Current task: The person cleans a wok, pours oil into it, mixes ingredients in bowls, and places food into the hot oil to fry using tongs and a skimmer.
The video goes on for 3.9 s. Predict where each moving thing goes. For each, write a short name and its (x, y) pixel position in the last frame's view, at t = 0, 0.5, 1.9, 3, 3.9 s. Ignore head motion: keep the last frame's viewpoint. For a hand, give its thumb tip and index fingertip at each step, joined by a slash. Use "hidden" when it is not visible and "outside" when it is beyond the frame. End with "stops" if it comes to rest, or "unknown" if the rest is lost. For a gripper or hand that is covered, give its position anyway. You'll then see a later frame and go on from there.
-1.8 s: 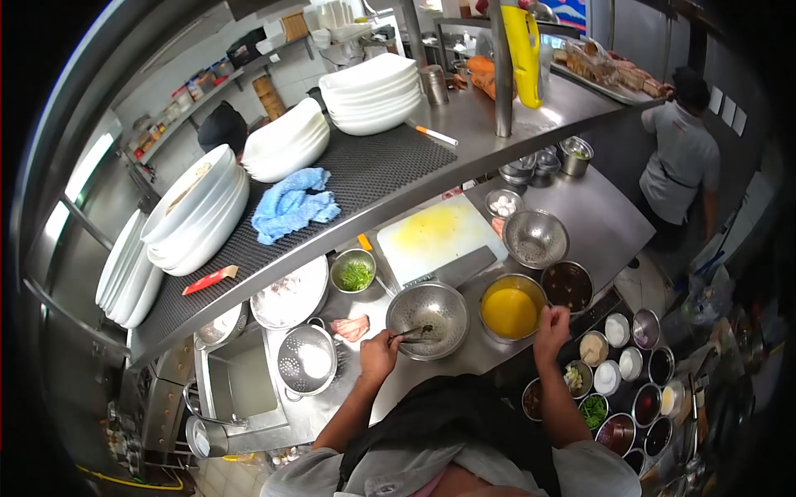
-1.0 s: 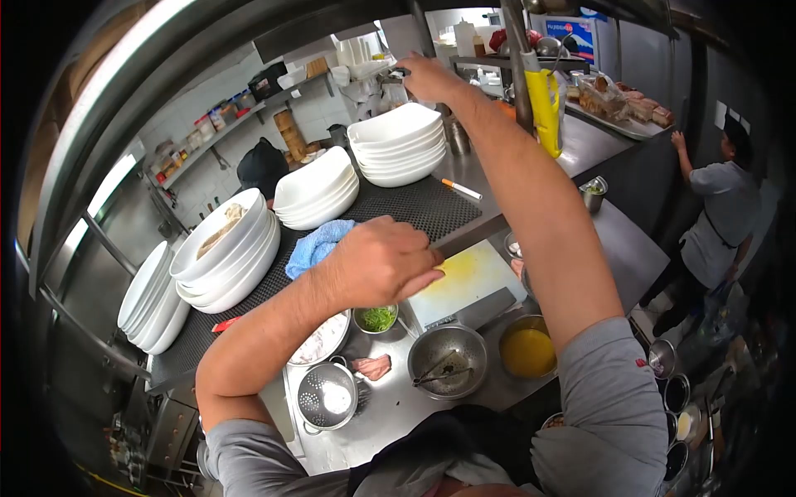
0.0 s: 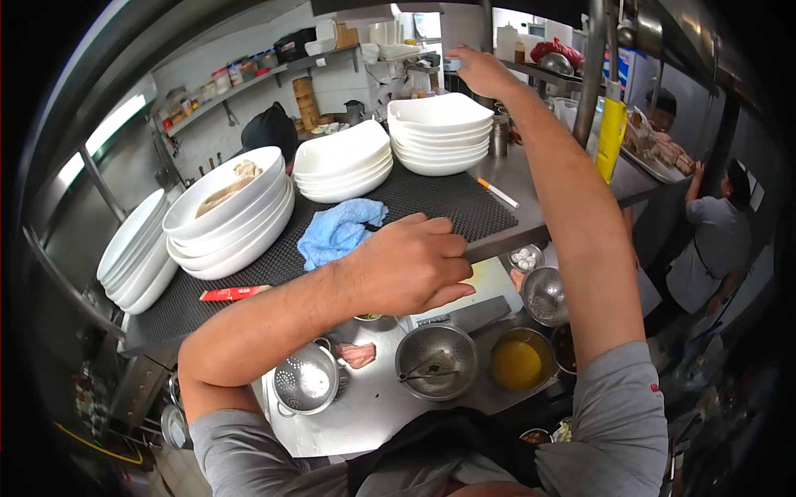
left hand: (464, 294)/(456, 277) (462, 296)/(456, 279) (463, 465)/(466, 464) outside (488, 490)/(492, 483)
right hand: (461, 69)/(448, 52) (463, 70)/(449, 55) outside outside outside

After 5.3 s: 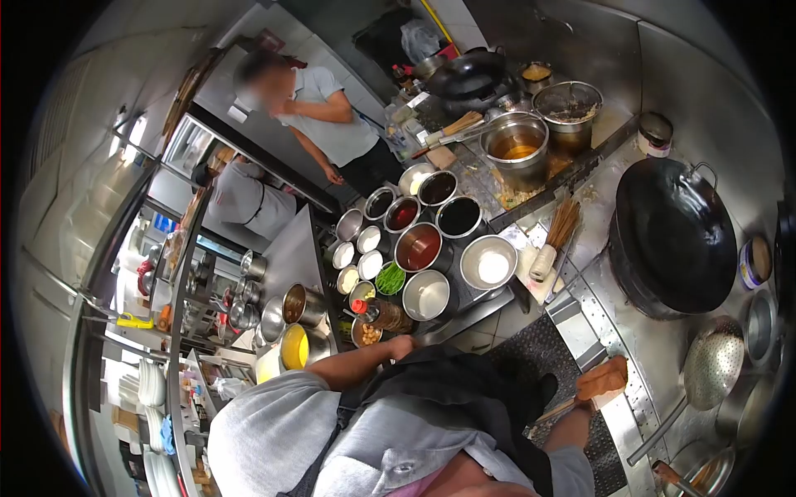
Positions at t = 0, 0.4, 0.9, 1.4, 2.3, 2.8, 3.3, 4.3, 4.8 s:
large black wok: (675, 235) (675, 235) (667, 224) (666, 257) (674, 242) stops
bamboo wok brush with white handle: (555, 239) (555, 239) (555, 239) (555, 239) (561, 231) (616, 79) (667, 235) (695, 285) (684, 250)
left hand: (420, 358)/(420, 353) (435, 362)/(435, 359) (514, 330)/(516, 332) (556, 257)/(559, 258) (556, 269)/(549, 234) (614, 94)/(611, 73) (646, 229)/(660, 222) (672, 287)/(688, 268) (669, 264)/(676, 248)
right hand: (594, 385)/(590, 382) (550, 370)/(554, 366) (626, 275)/(636, 271) (625, 309)/(631, 320) (642, 280)/(647, 294) (626, 270)/(632, 277) stops

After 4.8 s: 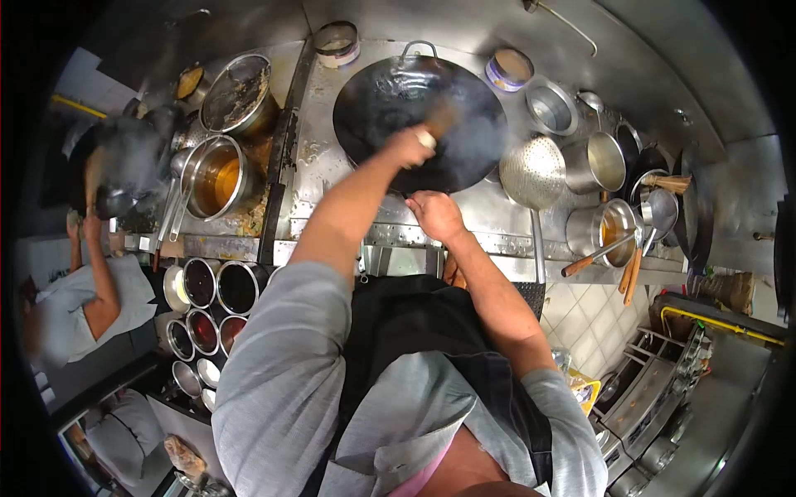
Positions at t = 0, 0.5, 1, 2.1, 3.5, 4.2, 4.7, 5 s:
bamboo wok brush with white handle: (435, 125) (313, 70) (316, 209) (320, 220) stops
long steel ladle with wooden handle: (599, 252) (599, 252) (599, 252) (609, 153) (634, 195) (613, 258) (603, 265) (603, 265)
left hand: (433, 155)/(429, 134) (322, 107)/(298, 87) (340, 254)/(317, 229) (373, 316)/(369, 306) (369, 306)/(366, 299) (403, 288)/(400, 281) (301, 248)/(296, 236) (176, 211)/(164, 209)
right hand: (409, 203)/(417, 207) (407, 202)/(415, 205) (493, 257)/(491, 248) (594, 189)/(594, 188) (598, 245)/(606, 238) (598, 269)/(591, 274) (569, 317)/(567, 325) (515, 327)/(515, 331)

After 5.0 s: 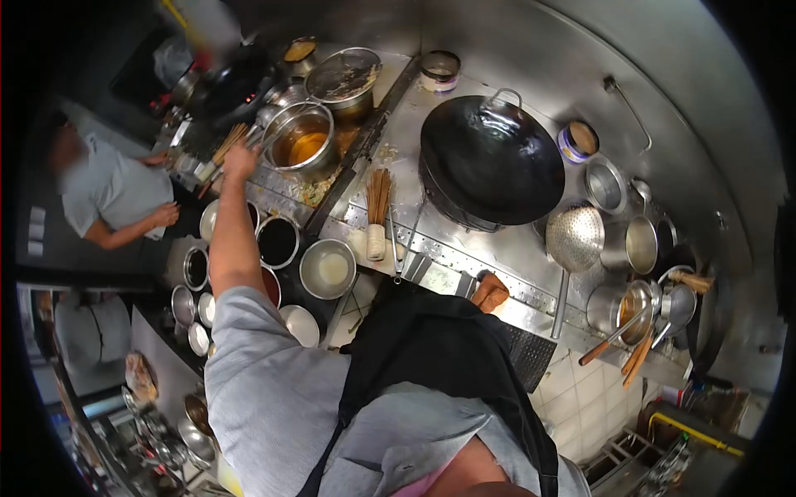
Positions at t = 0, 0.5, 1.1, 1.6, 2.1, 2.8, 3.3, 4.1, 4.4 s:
round wire mesh strainer: (342, 75) (394, 26) (455, 53) (533, 140) (526, 154) (517, 184) (518, 185) (562, 143) (562, 148)
dark grey cloth: hidden hidden hidden hidden hidden hidden (320, 420) (351, 364) (362, 281)
left hand: (256, 146)/(246, 139) (347, 100)/(348, 82) (407, 156)/(402, 137) (478, 280)/(479, 280) (382, 386)/(384, 384) (329, 417)/(330, 416) (329, 417)/(333, 422) (325, 384)/(314, 366) (333, 273)/(326, 256)
right hand: (516, 376)/(514, 382) (489, 390)/(490, 393) (495, 320)/(499, 313) (485, 242)/(479, 239) (537, 249)/(527, 250) (528, 253)/(515, 255) (530, 266)/(523, 264) (574, 277)/(565, 273) (571, 278)/(562, 276)

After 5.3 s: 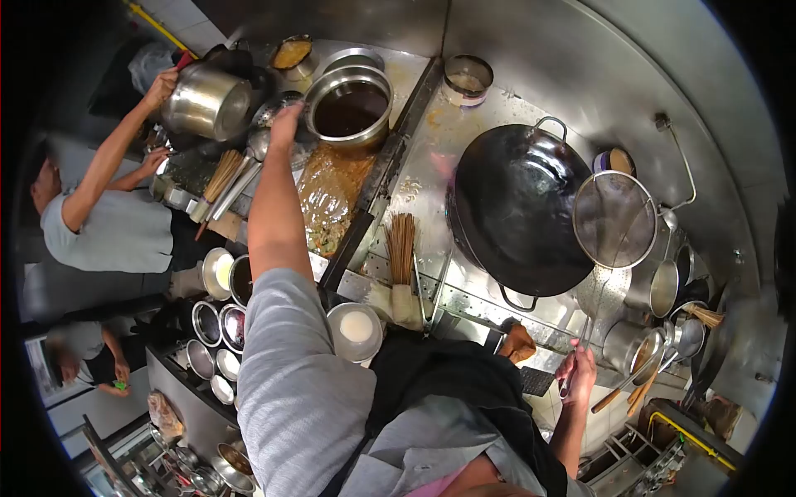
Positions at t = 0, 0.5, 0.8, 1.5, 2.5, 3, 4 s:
round wire mesh strainer: (614, 220) (613, 221) (607, 227) (543, 214) (545, 227) (545, 224) (549, 215)
steel pot of dark oil: (348, 109) (348, 109) (355, 108) (410, 135) (472, 159) (486, 153) (497, 145)
dark grey cloth: (296, 139) (296, 104) (302, 101) (375, 77) hidden hidden hidden
left hand: (301, 103)/(300, 104) (312, 112)/(300, 110) (316, 107)/(300, 103) (383, 98)/(366, 81) (480, 117)/(466, 98) (505, 105)/(491, 90) (509, 94)/(498, 77)
right hand: (583, 347)/(575, 342) (576, 355)/(567, 349) (566, 358)/(557, 354) (546, 353)/(535, 352) (551, 353)/(540, 353) (551, 351)/(544, 349) (559, 347)/(550, 347)

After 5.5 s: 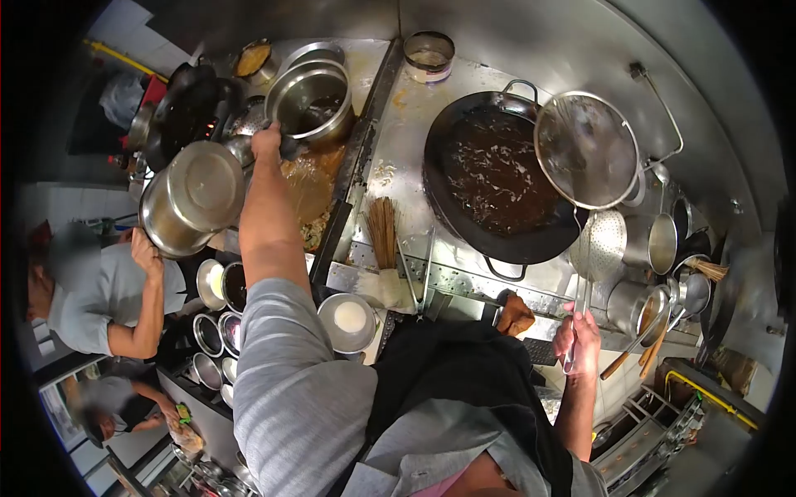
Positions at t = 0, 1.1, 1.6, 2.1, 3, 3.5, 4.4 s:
round wire mesh strainer: (587, 149) (297, 97) stops
dark grey cloth: (286, 144) (380, 420) (373, 449) hidden hidden hidden hidden
left hand: (278, 122)/(265, 136) (384, 431)/(363, 413) (373, 456)/(369, 453) (382, 464)/(378, 460) (415, 437)/(415, 435) outside outside
right hand: (579, 311)/(567, 306) (429, 314)/(418, 294) (478, 375)/(472, 368) (436, 374)/(431, 360) (440, 349)/(439, 352) (430, 369)/(432, 370) (360, 448)/(360, 446)

